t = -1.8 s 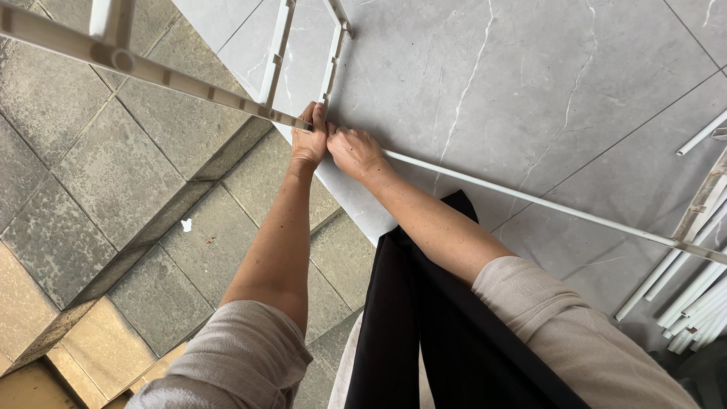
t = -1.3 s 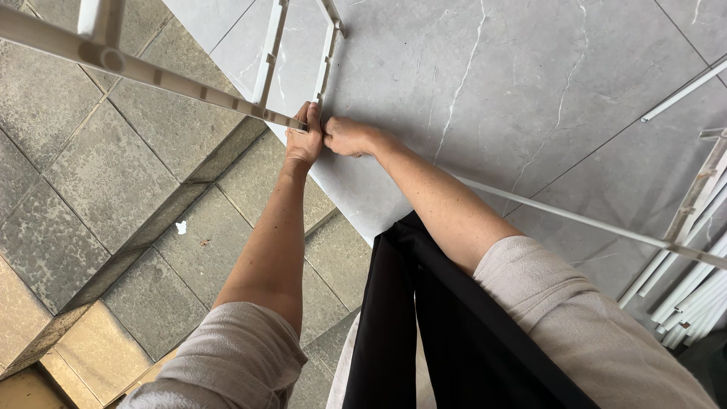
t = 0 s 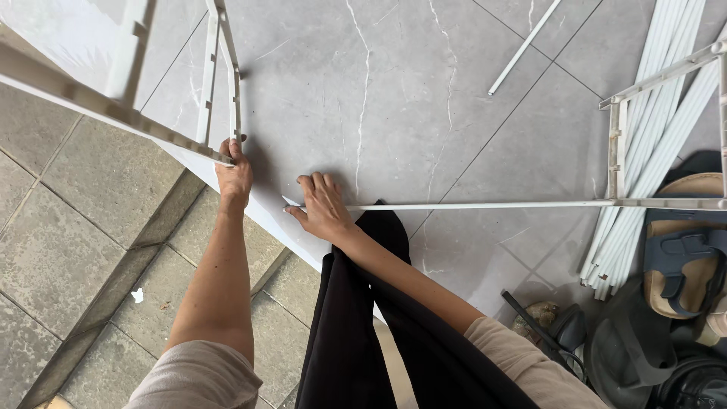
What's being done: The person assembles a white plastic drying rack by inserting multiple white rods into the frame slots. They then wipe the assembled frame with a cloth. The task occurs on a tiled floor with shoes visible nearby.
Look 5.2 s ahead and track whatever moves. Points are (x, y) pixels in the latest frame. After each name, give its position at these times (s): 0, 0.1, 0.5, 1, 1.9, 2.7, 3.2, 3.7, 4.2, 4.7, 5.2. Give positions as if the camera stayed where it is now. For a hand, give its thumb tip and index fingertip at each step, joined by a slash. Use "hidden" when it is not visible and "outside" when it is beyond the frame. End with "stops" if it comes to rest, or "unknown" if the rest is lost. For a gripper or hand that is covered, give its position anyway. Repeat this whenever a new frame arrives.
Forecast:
white ladder-shaped plastic side frame: (170, 74) (157, 64) (191, 8) (324, 4) (363, 55) stops
white ladder-shaped plastic side frame: (710, 131) (710, 131) (710, 131) (710, 131) outside (709, 113) outside (499, 22) (457, 46) (439, 83) (439, 83)
long white rod: (454, 206) (456, 200) (456, 200) (456, 200) (476, 241) (440, 255) (350, 268) (305, 291) (378, 76) (425, 96) (624, 101)
left hand: (233, 143)/(243, 142) (231, 140)/(241, 143) (234, 171)/(224, 153) (260, 142)/(211, 148) (520, 221)/(526, 190) (556, 197)/(545, 195) (493, 166)/(483, 175) (371, 149)/(362, 156) (396, 60)/(393, 85) outside (465, 191)/(432, 153)
right hand: (291, 209)/(302, 182) (298, 197)/(313, 169) (378, 192)/(394, 175) (529, 197)/(548, 201) (613, 171)/(616, 194) (609, 165)/(601, 171) (644, 138)/(645, 148) (467, 116)/(481, 129) (439, 133)/(455, 121) (415, 191)/(406, 195) (563, 202)/(572, 195)

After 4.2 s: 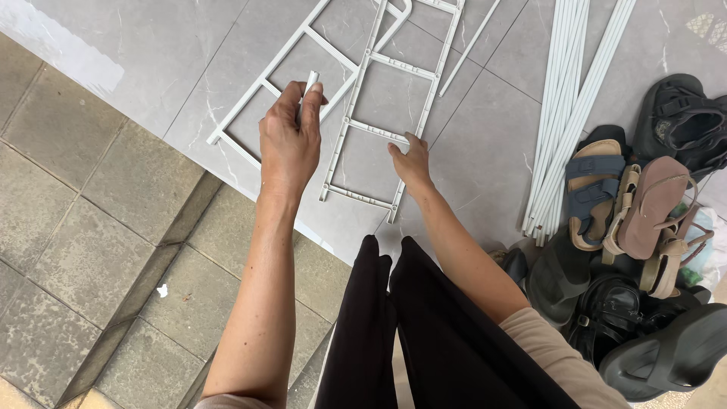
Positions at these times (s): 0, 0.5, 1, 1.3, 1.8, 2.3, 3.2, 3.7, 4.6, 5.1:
white ladder-shaped plastic side frame: (400, 74) (396, 102) stops
long white rod: (307, 97) (358, 113) (541, 116) (565, 113) hidden hidden hidden hidden hidden hidden
long white rod: (488, 15) (488, 15) (488, 15) (488, 15) (488, 15) (454, 40) (497, 141) hidden hidden hidden
blue, green and white cloth: (697, 241) (697, 241) (697, 241) (697, 241) (697, 241) (697, 241) (697, 241) (697, 241) (677, 282) outside
left hand: (317, 84)/(323, 103) outside (409, 195)/(380, 163) (381, 216)/(337, 171) (363, 222)/(305, 180) (356, 223)/(295, 187) (399, 220)/(386, 175) (447, 221)/(443, 184) (474, 229)/(479, 194) (487, 227)/(488, 192)
right hand: (390, 147)/(405, 137) (364, 196)/(359, 201) (503, 205)/(511, 198) (518, 207)/(538, 181) (456, 136)/(464, 130) (436, 119)/(449, 114) (494, 209)/(510, 202) (598, 226)/(617, 227) (650, 293)/(661, 301) outside

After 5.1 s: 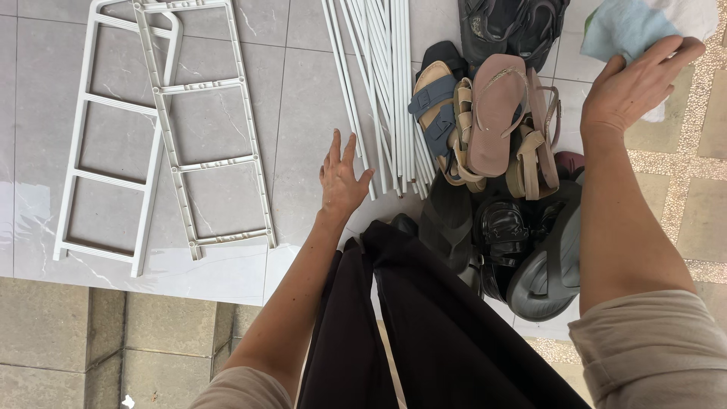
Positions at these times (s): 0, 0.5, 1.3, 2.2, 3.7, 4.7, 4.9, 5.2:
white ladder-shaped plastic side frame: (202, 97) (202, 97) (202, 97) (202, 97) (202, 97) (184, 63) (181, 69) (187, 38)
blue, green and white cloth: (642, 28) (307, 166) (181, 346) (285, 347) (248, 308) (233, 180) (244, 185) (263, 206)
left hand: (370, 175)/(351, 138) (278, 129)/(317, 97) (218, 236)/(204, 168) (275, 207)/(332, 146) (209, 188)/(274, 168) (224, 201)/(203, 195) (228, 207)/(212, 204) (181, 189)/(165, 184)
right hand: (628, 70)/(652, 56) (366, 141)/(358, 105) (304, 192)/(291, 149) (301, 179)/(315, 148) (275, 176)/(257, 154) (250, 156)/(277, 130) (259, 151)/(273, 144) (292, 164)/(299, 150)

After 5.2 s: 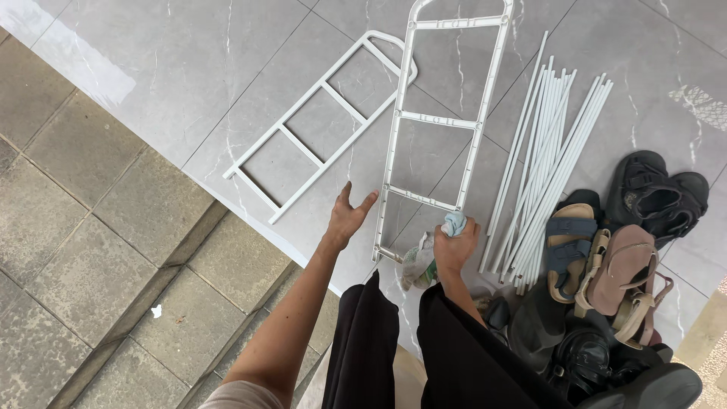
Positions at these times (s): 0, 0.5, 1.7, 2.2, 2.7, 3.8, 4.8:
white ladder-shaped plastic side frame: (438, 120) (413, 179) (489, 232) (465, 190) (477, 199) (488, 230) (472, 215)
blue, green and white cloth: (437, 241) (453, 251) (509, 104) (441, 166) (486, 165) (435, 181) (466, 160)
left hand: (377, 195)/(347, 185) (334, 43)/(345, 50) (403, 171)/(422, 204) (376, 148)/(406, 170) (404, 163)/(414, 175) (403, 174)/(406, 156) (420, 167)/(430, 173)
right hand: (441, 228)/(454, 221) (446, 258)/(465, 234) (534, 42)/(510, 56) (438, 187)/(447, 148) (445, 173)/(432, 151) (414, 213)/(402, 184) (459, 171)/(453, 138)

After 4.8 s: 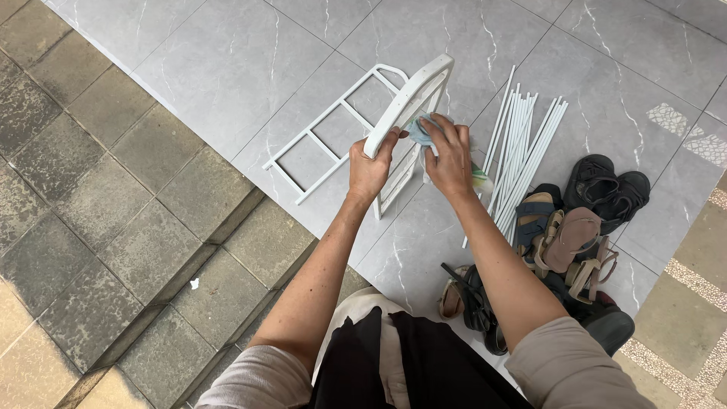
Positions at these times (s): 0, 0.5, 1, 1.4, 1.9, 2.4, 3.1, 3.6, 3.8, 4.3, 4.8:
white ladder-shaped plastic side frame: (409, 127) (405, 128) (404, 131) (407, 133) (396, 131) (395, 128) (397, 135) (392, 131) stops
blue, green and white cloth: (437, 142) (396, 187) (437, 153) (398, 196) (427, 153) (406, 186) (397, 185) (390, 184) (381, 214) (419, 141) (416, 197)
left hand: (395, 131)/(404, 141) (388, 135)/(395, 138) (389, 138)/(396, 145) (389, 138)/(396, 141) (381, 138)/(389, 142) (375, 134)/(384, 138) (379, 141)/(387, 144) (373, 137)/(381, 140) (371, 137)/(380, 140) (367, 138)/(376, 146) (366, 140)/(373, 141)
right hand: (433, 152)/(426, 122) (381, 201)/(375, 181) (427, 155)/(410, 136) (388, 205)/(375, 183) (423, 153)/(406, 134) (396, 193)/(375, 174) (392, 195)/(379, 171) (386, 196)/(378, 169) (372, 209)/(366, 188) (447, 115)/(434, 108) (415, 197)/(416, 184)

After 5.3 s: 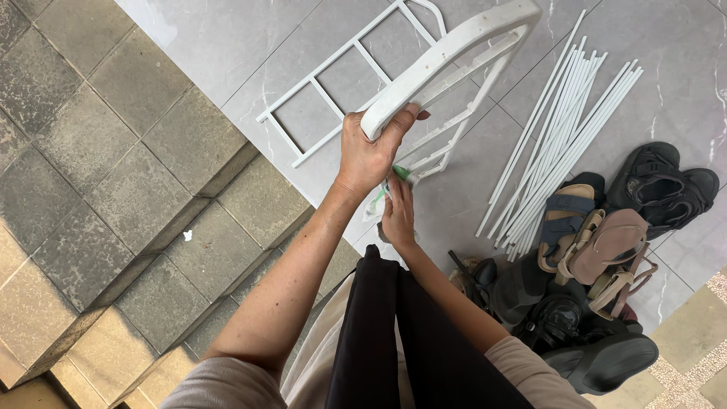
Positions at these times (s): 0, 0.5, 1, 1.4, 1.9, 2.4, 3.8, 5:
white ladder-shaped plastic side frame: (443, 97) (432, 96) (446, 107) (448, 105) (454, 114) (447, 126) (437, 113) (399, 88)
blue, green and white cloth: (389, 193) (407, 188) (437, 182) (459, 169) (413, 202) (426, 198) (425, 201) (429, 149)
left hand: (418, 115)/(424, 115) (402, 149)/(396, 129) (404, 161)/(408, 172) (408, 164)/(407, 182) (405, 167)/(413, 172) (412, 167)/(410, 187) (404, 161)/(406, 181) (374, 150)/(380, 161)
right hand: (390, 195)/(389, 170) (395, 191)/(390, 168) (424, 188)/(406, 171) (454, 169)/(444, 146) (408, 199)/(398, 181) (417, 199)/(417, 180) (422, 202)/(407, 179) (428, 150)/(402, 136)

